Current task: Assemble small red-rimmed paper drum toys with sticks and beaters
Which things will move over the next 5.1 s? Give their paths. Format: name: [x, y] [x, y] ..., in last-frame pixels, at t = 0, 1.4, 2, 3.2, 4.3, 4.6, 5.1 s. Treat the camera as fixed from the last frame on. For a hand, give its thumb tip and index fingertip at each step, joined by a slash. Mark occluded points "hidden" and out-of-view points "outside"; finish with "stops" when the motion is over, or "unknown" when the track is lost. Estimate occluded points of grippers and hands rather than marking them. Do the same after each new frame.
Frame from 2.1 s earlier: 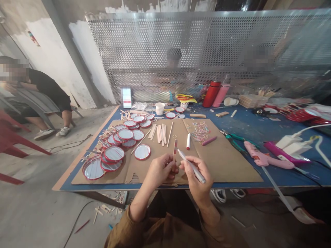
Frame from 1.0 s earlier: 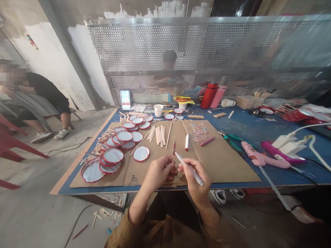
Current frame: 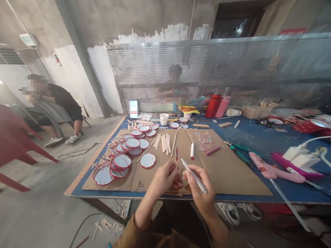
left hand: [179, 169]/[178, 171] [181, 175]/[181, 176] [181, 174]/[182, 176] [180, 174]/[181, 176] [181, 174]/[182, 176] [181, 175]/[181, 176] [181, 177]/[181, 179]

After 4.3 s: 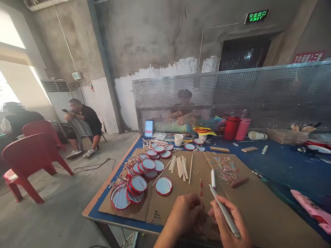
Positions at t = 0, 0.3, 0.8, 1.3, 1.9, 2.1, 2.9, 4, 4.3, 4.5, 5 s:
light grey marker pen: [224, 210] [224, 210] [227, 212] [229, 218] [229, 213] [227, 221] [223, 221] [221, 222] [223, 222] [220, 222] [226, 222]
right hand: [215, 206]/[216, 200] [213, 206]/[214, 200] [217, 208]/[217, 201] [219, 208]/[219, 205] [222, 203]/[218, 201] [220, 208]/[216, 208] [216, 210]/[213, 213] [214, 212]/[211, 213] [216, 212]/[212, 212] [213, 211]/[211, 212] [218, 210]/[215, 211]

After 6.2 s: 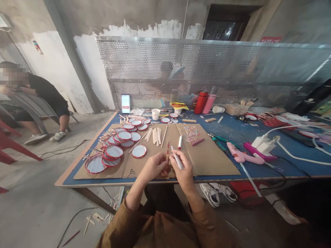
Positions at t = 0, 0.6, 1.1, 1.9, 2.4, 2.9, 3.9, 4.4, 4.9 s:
flat wooden stick with red stripes: [168, 152] [166, 151] [168, 150] [164, 149] [166, 145] [166, 145] [167, 145] [170, 155] [168, 158]
light grey marker pen: [176, 158] [200, 148] stops
pink hot glue gun: [242, 156] [242, 156] [238, 152] [244, 148] [189, 156] [180, 167] [180, 164] [185, 164] [190, 169]
left hand: [170, 161]/[168, 163] [168, 159]/[167, 162] [168, 157]/[167, 158] [167, 157]/[165, 159] [166, 158]/[166, 157] [166, 158]/[167, 157] [166, 158]/[167, 156] [170, 157]/[165, 154] [170, 164]/[166, 160]
right hand: [172, 157]/[172, 152] [203, 151]/[195, 145] [242, 152]/[242, 153] [242, 157]/[244, 151] [189, 166]/[186, 159] [180, 176]/[176, 172] [180, 174]/[176, 171] [185, 175]/[181, 171] [190, 179]/[184, 177]

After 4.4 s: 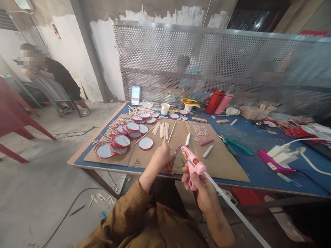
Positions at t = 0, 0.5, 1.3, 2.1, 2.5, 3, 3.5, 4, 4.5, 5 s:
flat wooden stick with red stripes: [176, 152] [175, 153] [185, 156] [174, 147] [175, 150] stops
pink hot glue gun: [193, 163] [198, 168] [212, 169] [211, 172] [204, 167] [193, 161] [188, 158] [186, 157] stops
left hand: [177, 154]/[172, 150] [176, 160]/[172, 155] [182, 166]/[183, 167] [180, 161]/[179, 160] [177, 161]/[180, 158] [185, 169]/[180, 166] [183, 169]/[180, 167] [184, 169]/[179, 167] [185, 182]/[181, 164] [182, 181]/[179, 166]
right hand: [191, 173]/[187, 169] [196, 178]/[190, 175] [209, 177]/[203, 174] [207, 180]/[199, 176] [200, 175]/[195, 171] [193, 165]/[189, 164] [188, 162]/[186, 164] [186, 160]/[185, 163] stops

